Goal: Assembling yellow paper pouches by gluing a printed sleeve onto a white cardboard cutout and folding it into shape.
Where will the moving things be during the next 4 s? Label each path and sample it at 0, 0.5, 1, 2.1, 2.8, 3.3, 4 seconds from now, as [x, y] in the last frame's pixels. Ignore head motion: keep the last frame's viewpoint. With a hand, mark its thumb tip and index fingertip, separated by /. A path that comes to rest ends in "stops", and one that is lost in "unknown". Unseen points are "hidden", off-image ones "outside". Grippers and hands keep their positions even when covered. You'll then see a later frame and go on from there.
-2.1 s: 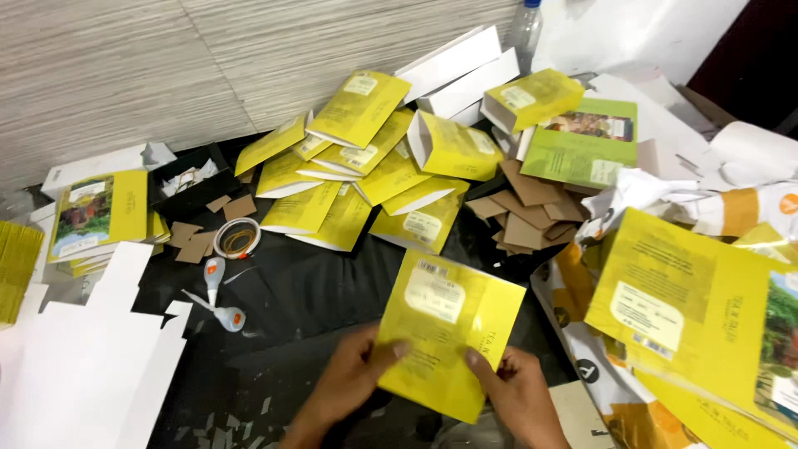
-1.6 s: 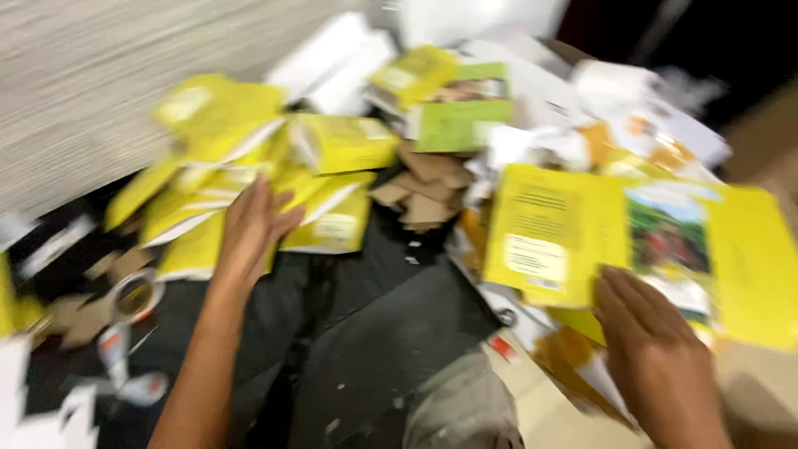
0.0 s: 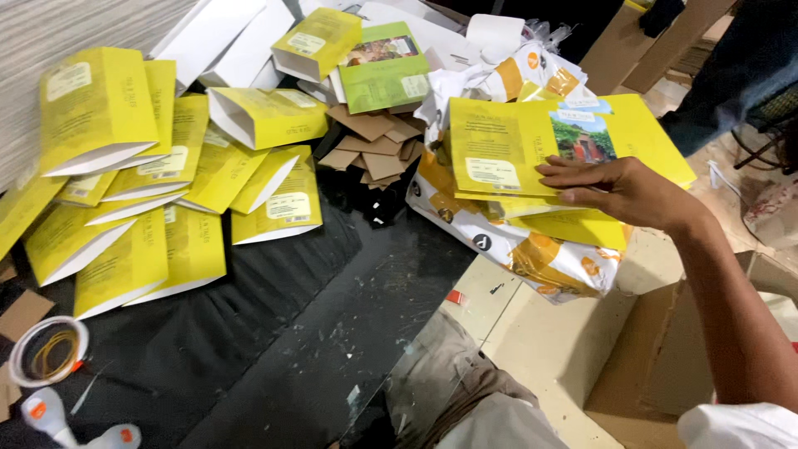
yellow printed paper sleeve: [564, 147] [456, 229] [258, 432] [312, 369] [304, 385] [304, 400] [294, 395]
small glue bottle with long thin nozzle: [115, 438] [115, 438] [115, 438] [115, 438] [115, 438] [115, 438] [168, 400]
right hand: [567, 201]/[543, 177] [466, 222]/[459, 202] [371, 294]/[366, 276] [341, 318]/[319, 279] [411, 367]/[376, 348] [379, 369]/[308, 316] [374, 370]/[301, 312]

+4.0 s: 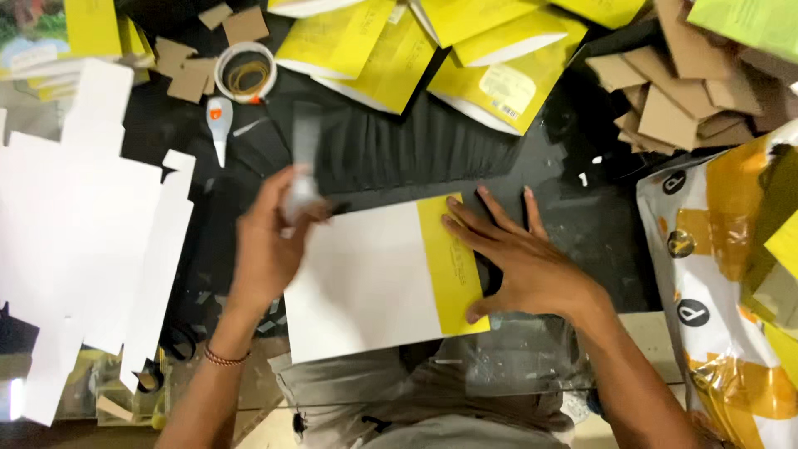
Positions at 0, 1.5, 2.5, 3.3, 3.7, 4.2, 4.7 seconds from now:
small glue bottle with long thin nozzle: [301, 193] [362, 282] [360, 280] [361, 284] [353, 272] [343, 255] [336, 237]
left hand: [314, 209]/[303, 176] [388, 281]/[386, 274] [386, 279]/[384, 274] [388, 284]/[387, 277] [379, 270]/[376, 265] [366, 249]/[361, 246] [358, 227]/[353, 225]
right hand: [462, 324]/[444, 216] [469, 308]/[437, 241] stops

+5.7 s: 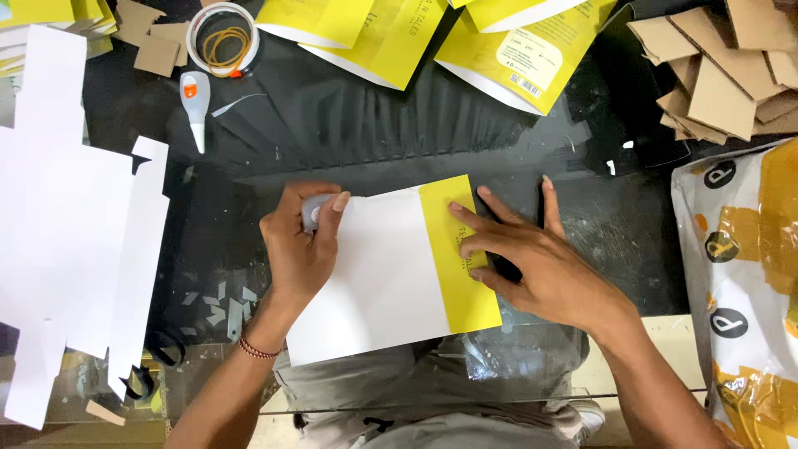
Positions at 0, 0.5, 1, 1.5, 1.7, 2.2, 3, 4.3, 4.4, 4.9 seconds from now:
yellow printed paper sleeve: [380, 268] [380, 268] [380, 268] [380, 268] [380, 268] [379, 275] [376, 325] [405, 296] [407, 294] [407, 289]
small glue bottle with long thin nozzle: [320, 210] [324, 218] [332, 241] [329, 225] [327, 212] [237, 187] [257, 190] [264, 191] stops
left hand: [342, 199]/[334, 196] [346, 206]/[337, 203] [355, 232]/[348, 228] [355, 216]/[348, 212] [349, 202]/[340, 197] [250, 191]/[240, 181] [271, 199]/[256, 197] [441, 387]/[379, 287] [458, 385]/[405, 288] [419, 287]/[407, 238]
right hand: [477, 275]/[470, 265] [477, 294]/[470, 264] [480, 294]/[471, 265] [479, 295]/[471, 265] [479, 295]/[469, 263] [470, 307]/[464, 271] [464, 361]/[458, 323] [456, 334]/[448, 283] [453, 334]/[448, 282] [456, 331]/[454, 289]

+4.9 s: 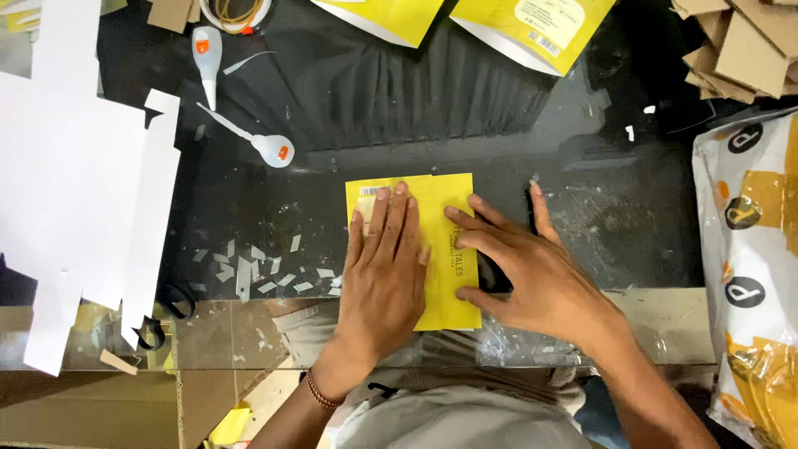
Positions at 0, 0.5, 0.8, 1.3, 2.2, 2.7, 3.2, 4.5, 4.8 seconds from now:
yellow printed paper sleeve: [413, 253] [413, 252] [411, 254] [412, 257] [418, 255] [420, 252] [418, 267] [443, 251] [455, 245]
left hand: [424, 249]/[414, 199] [422, 249]/[412, 200] [425, 251]/[411, 203] [429, 296]/[423, 253] [425, 260]/[433, 222] [427, 247]/[435, 207] [387, 244]/[391, 210] [363, 267]/[343, 237] [375, 266]/[356, 232]
right hand: [460, 294]/[461, 252] [460, 293]/[461, 253] [460, 294]/[460, 253] [460, 292]/[460, 252] [460, 294]/[450, 226] [461, 292]/[461, 250] [467, 294]/[466, 246] [523, 290]/[555, 238] [530, 282]/[564, 238]

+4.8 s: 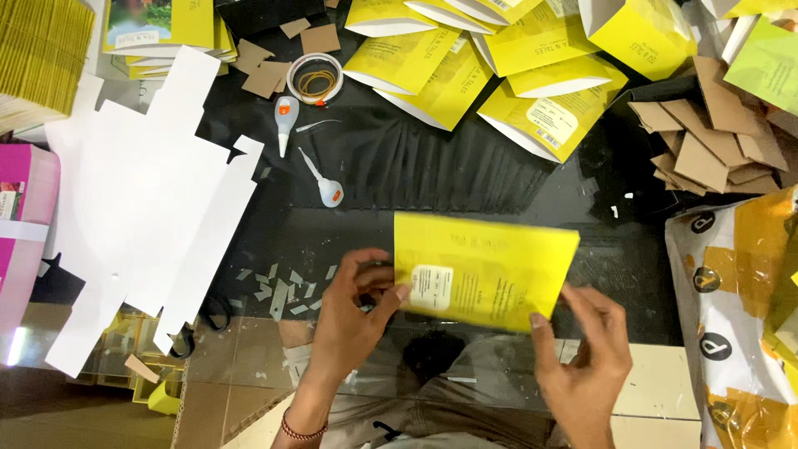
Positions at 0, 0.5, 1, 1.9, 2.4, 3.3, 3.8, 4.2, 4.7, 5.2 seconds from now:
yellow printed paper sleeve: [481, 272] [474, 287] [460, 297] [461, 306] [459, 307] [549, 223] outside outside hidden hidden
yellow printed paper sleeve: hidden hidden hidden hidden hidden outside outside outside [456, 297] [416, 298]
left hand: [407, 290]/[393, 261] [397, 295]/[393, 271] [388, 295]/[397, 280] [398, 300]/[424, 293] [407, 303]/[414, 292] [473, 263]/[475, 247] [610, 54]/[597, 51] [550, 291]/[577, 211] [336, 281]/[328, 286] [360, 306]/[357, 285]
right hand: [538, 316]/[567, 280] [517, 314]/[509, 294] [505, 320]/[497, 305] [505, 318]/[491, 314] [504, 303]/[497, 291] [694, 323]/[695, 309] outside [722, 411]/[702, 392] [618, 297]/[625, 273] [487, 277]/[504, 224]

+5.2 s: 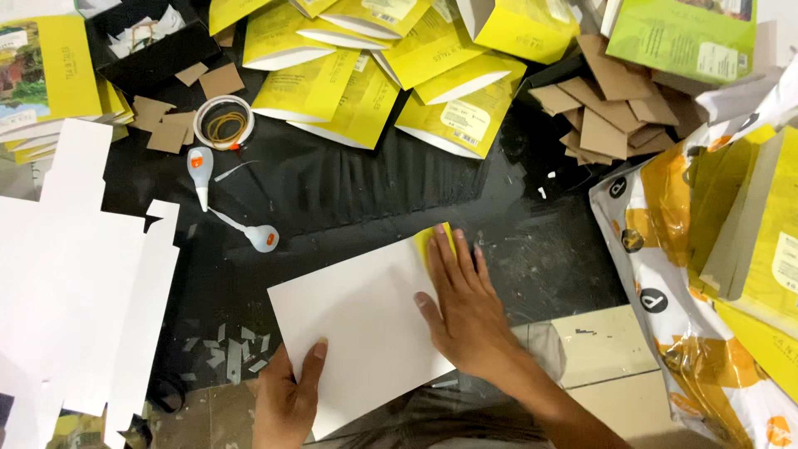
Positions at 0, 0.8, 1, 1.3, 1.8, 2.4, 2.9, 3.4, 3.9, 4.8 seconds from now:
yellow printed paper sleeve: [372, 327] [383, 298] [387, 297] [382, 312] [353, 309] [352, 300] stops
small glue bottle with long thin nozzle: [259, 236] [259, 236] [259, 236] [259, 236] [259, 236] [336, 300] [340, 304] stops
left hand: [319, 348]/[314, 325] [435, 304]/[446, 265] [430, 308]/[443, 267] [423, 316]/[438, 283] [272, 254]/[226, 236] [355, 304]/[355, 291] [365, 300]/[364, 297] stops
right hand: [435, 289]/[438, 233] [464, 314]/[458, 266] [495, 386]/[481, 334] [491, 335]/[464, 293] [432, 306]/[415, 253] [436, 319]/[416, 257] stops

